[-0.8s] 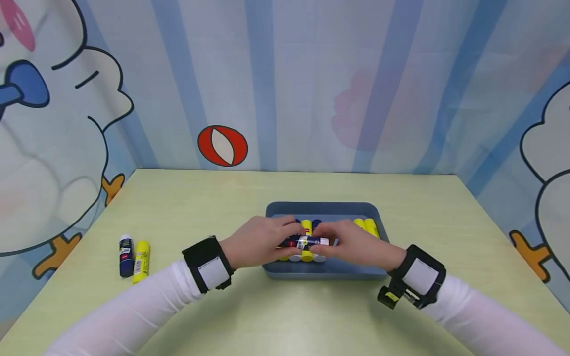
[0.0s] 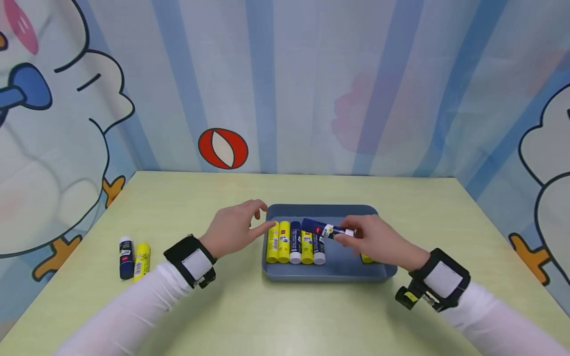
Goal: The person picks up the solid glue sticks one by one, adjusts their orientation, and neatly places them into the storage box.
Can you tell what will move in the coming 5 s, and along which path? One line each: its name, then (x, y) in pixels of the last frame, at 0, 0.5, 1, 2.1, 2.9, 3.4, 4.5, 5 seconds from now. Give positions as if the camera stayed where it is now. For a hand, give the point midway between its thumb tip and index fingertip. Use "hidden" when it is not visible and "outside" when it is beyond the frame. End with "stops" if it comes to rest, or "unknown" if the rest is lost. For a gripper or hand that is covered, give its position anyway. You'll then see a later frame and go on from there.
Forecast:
dark blue glue stick with white end: (328, 230) (349, 225) (353, 232) (350, 236) (351, 242) stops
left hand: (271, 218) (265, 233) (267, 237) (267, 238) (267, 238) (268, 237) (247, 239) (151, 234)
right hand: (331, 232) (352, 231) (353, 236) (346, 242) (359, 223) (377, 226) (374, 234) (374, 234)

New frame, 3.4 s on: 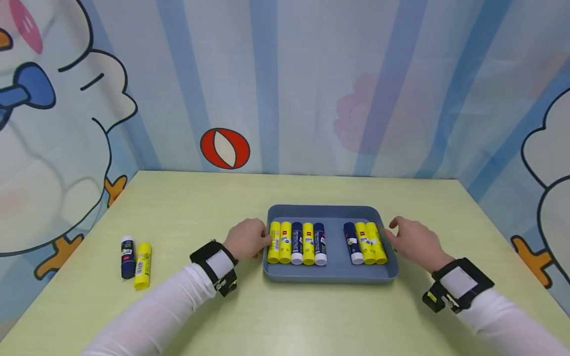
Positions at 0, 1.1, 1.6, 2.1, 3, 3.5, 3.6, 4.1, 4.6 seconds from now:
dark blue glue stick with white end: (128, 257) (128, 257) (128, 257) (128, 258) (128, 255) (135, 231) (147, 226) (220, 216) (265, 216)
yellow glue stick: (143, 265) (143, 265) (143, 265) (143, 265) (155, 263) (170, 259) (172, 259) (188, 258) (207, 254)
left hand: (269, 238) (248, 239) (153, 234) (129, 248) (140, 246) (146, 221) (156, 216) (227, 210) (263, 218)

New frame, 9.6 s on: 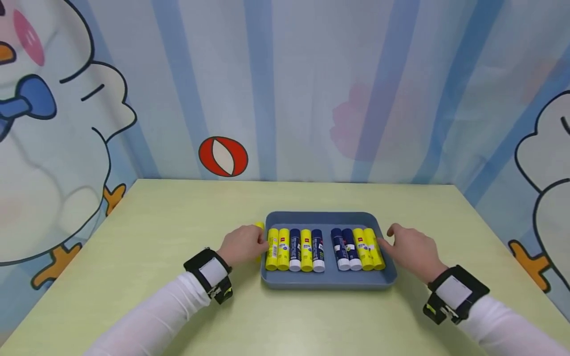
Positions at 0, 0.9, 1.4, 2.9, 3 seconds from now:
yellow glue stick: (260, 237) (260, 237) (260, 243) (261, 219) (267, 219)
left hand: (264, 242) (251, 220) (256, 230) (263, 212) (265, 212)

